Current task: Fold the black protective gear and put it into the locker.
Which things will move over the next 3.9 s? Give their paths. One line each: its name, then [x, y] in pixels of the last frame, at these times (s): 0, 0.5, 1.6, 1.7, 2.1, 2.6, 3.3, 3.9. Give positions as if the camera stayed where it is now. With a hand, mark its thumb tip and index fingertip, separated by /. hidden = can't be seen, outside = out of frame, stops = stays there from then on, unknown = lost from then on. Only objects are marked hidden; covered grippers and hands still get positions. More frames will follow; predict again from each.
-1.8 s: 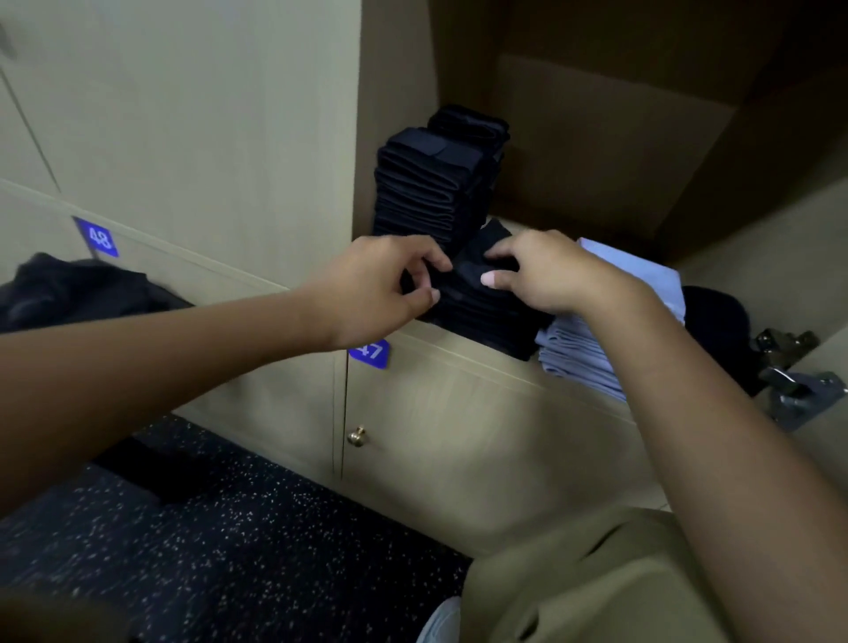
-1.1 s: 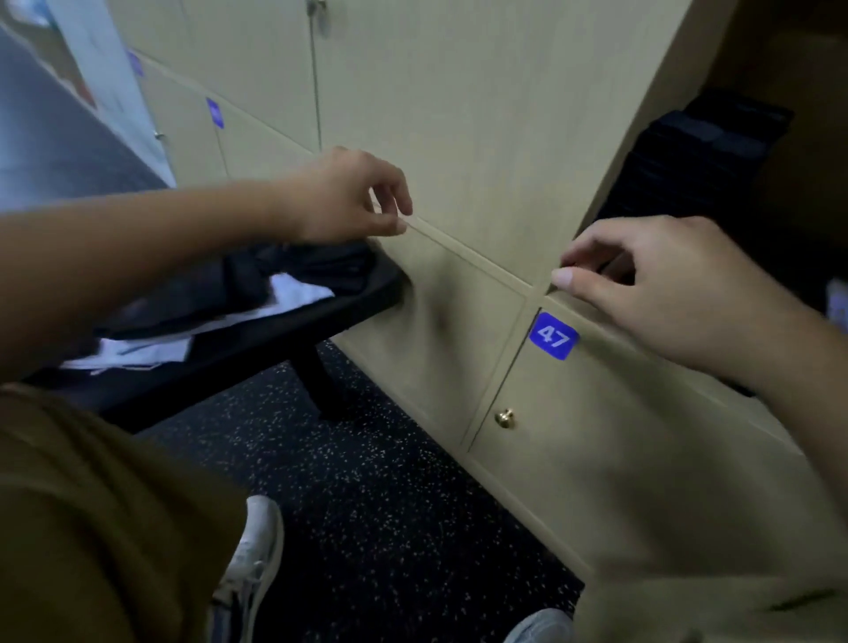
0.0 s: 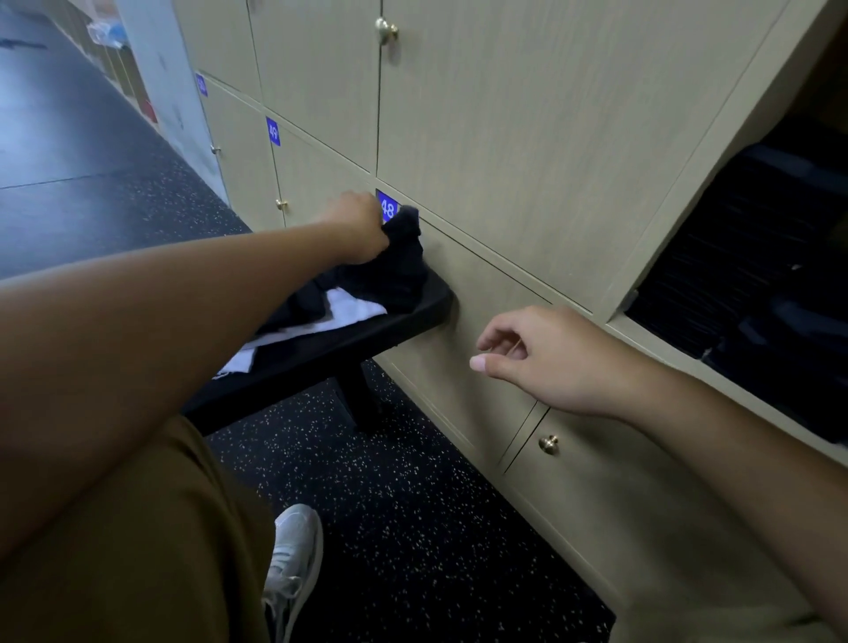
black knee sleeve: [392, 252] [492, 249] [579, 318] [588, 319] [641, 305] [806, 238] [845, 292] [803, 290]
left hand: [378, 240]/[371, 237] [489, 195]/[487, 199] [617, 268]/[594, 283] [626, 280]/[593, 285] [695, 250]/[682, 265] [781, 246]/[727, 211] outside [815, 317]/[816, 275]
right hand: [470, 357]/[478, 354] [558, 253]/[560, 237] [650, 269]/[613, 279] [653, 271]/[621, 279] [737, 248]/[741, 221] outside outside outside

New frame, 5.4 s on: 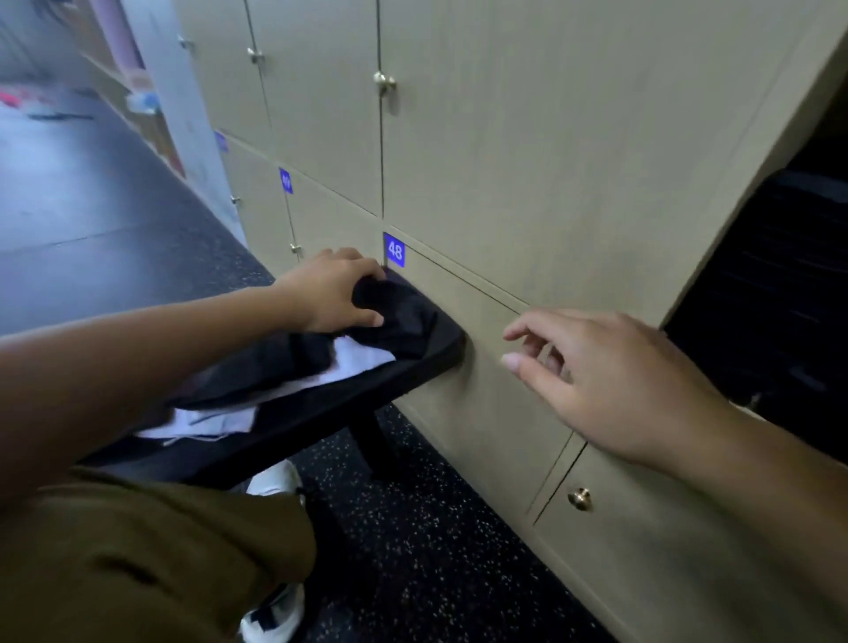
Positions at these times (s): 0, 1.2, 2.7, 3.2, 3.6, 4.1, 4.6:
black knee sleeve: [388, 308] [403, 275] outside outside outside outside outside
left hand: [380, 321]/[380, 281] [400, 252]/[388, 276] [680, 267]/[661, 256] outside/[823, 191] outside outside outside
right hand: [505, 352]/[501, 335] [505, 359]/[501, 339] outside outside outside outside outside

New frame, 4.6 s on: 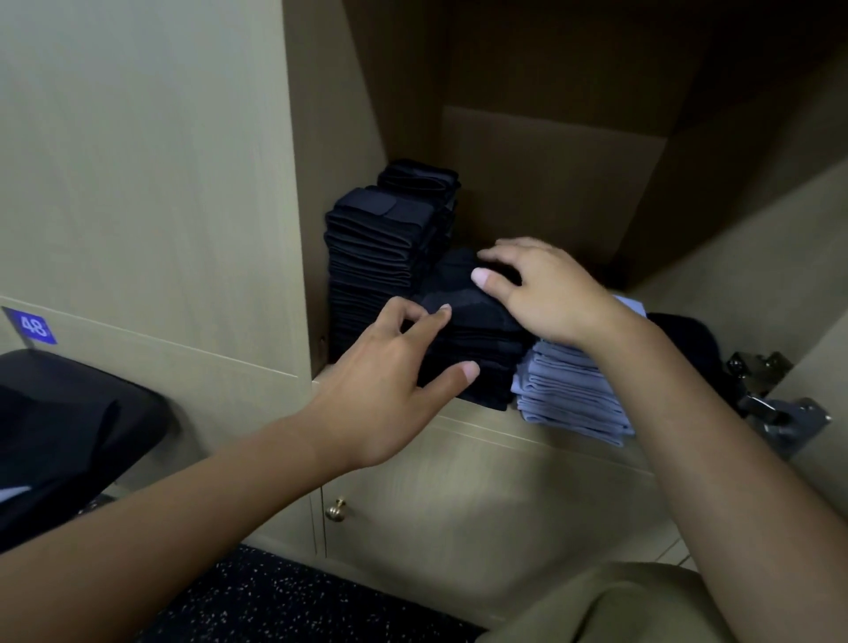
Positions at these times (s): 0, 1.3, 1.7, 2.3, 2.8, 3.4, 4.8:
black knee sleeve: [56, 427] [56, 427] [44, 449] [146, 358] [154, 360] [194, 449] [207, 424]
left hand: [470, 363]/[447, 293] [64, 469]/[47, 416] [49, 456]/[23, 449] [82, 278]/[132, 282] [96, 260]/[171, 273] [103, 325]/[142, 358] [217, 373]/[202, 377]
right hand: [476, 270]/[479, 249] [234, 342]/[239, 321] [208, 381]/[212, 362] [204, 363]/[223, 316] [198, 398]/[205, 356] [235, 437]/[237, 432] [250, 377]/[242, 387]

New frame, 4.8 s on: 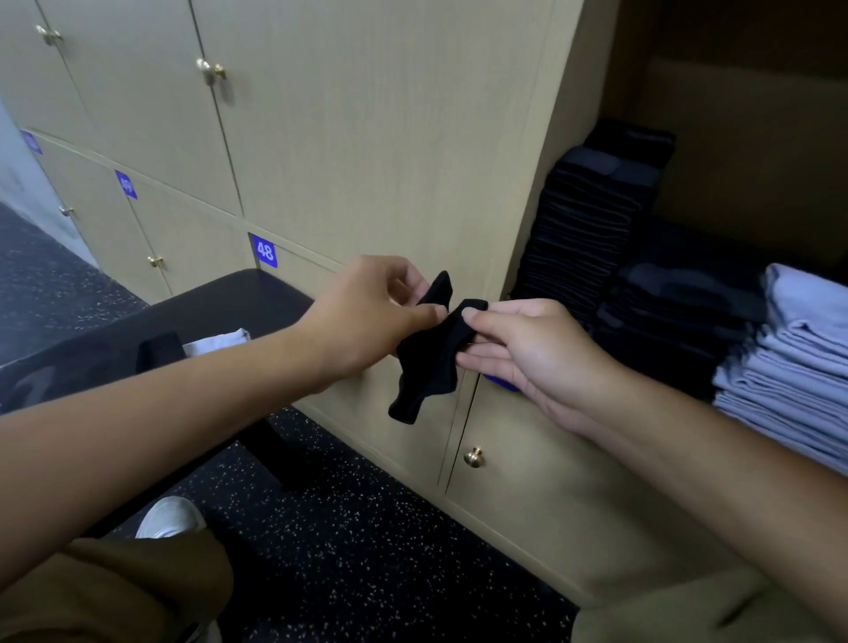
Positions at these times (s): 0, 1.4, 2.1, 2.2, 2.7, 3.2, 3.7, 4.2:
black knee sleeve: [431, 347] [654, 221] [755, 220] [749, 233] [731, 240] [691, 262] stops
left hand: [440, 306]/[424, 308] [597, 244]/[555, 206] [716, 205]/[706, 200] [711, 213]/[699, 209] [681, 266]/[682, 245] [648, 314]/[675, 244] [592, 330]/[610, 289] [552, 334]/[564, 300]
right hand: [465, 315]/[455, 322] [681, 196]/[663, 184] [812, 225]/[838, 212] [810, 232]/[810, 210] [730, 253]/[766, 207] [672, 253]/[672, 229] [659, 246]/[662, 219] [672, 208]/[675, 189]

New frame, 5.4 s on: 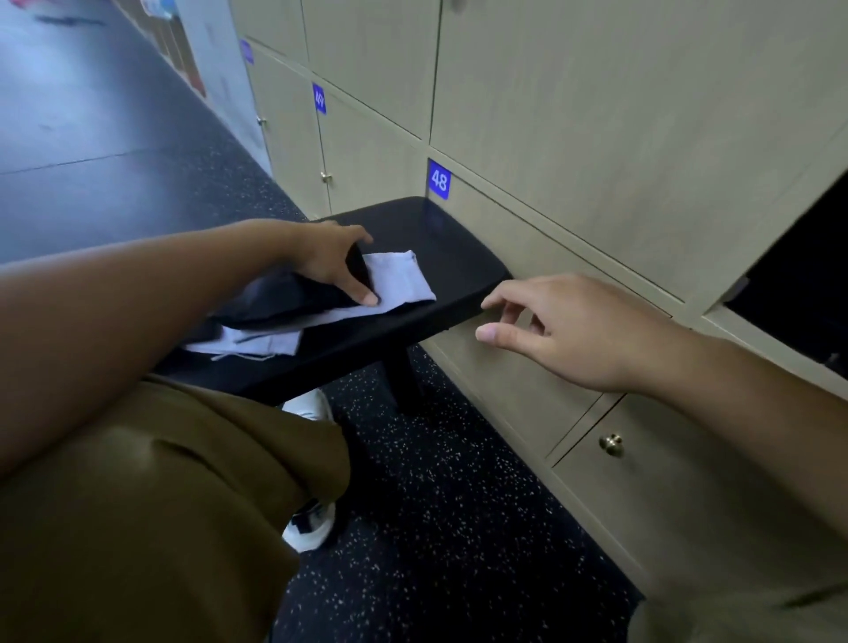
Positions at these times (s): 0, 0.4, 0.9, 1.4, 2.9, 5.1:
black knee sleeve: [285, 294] [290, 302] [333, 274] [336, 277] [678, 252] outside
left hand: [372, 305]/[365, 239] [372, 306]/[358, 268] [391, 271]/[371, 214] [370, 286]/[364, 252] [619, 218]/[658, 255] unknown
right hand: [478, 323]/[482, 308] [476, 327]/[480, 315] [486, 326]/[489, 313] [487, 332]/[488, 317] [686, 237]/[671, 211] outside

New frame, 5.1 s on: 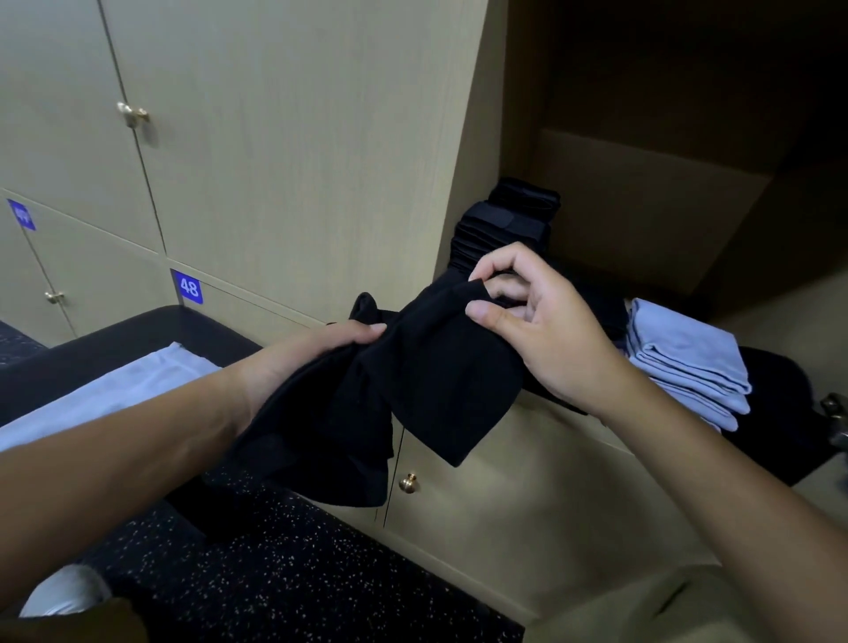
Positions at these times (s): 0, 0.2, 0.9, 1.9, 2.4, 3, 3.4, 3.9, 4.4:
black knee sleeve: [444, 369] [434, 385] [468, 388] [599, 251] [587, 277] [552, 293] stops
black knee sleeve: hidden [343, 409] [367, 409] [445, 429] [444, 434] [423, 406] [407, 358] [397, 378] [436, 343]
black knee sleeve: hidden [289, 444] [311, 447] [382, 475] [379, 476] [371, 447] [346, 424] [327, 438] [300, 436]
right hand: [470, 306]/[473, 286] [457, 319]/[449, 313] [478, 336]/[463, 320] [589, 205]/[587, 219] [563, 245]/[566, 253] [559, 262]/[559, 256] [430, 303]/[418, 296] [410, 337]/[416, 311] [468, 309]/[463, 299]

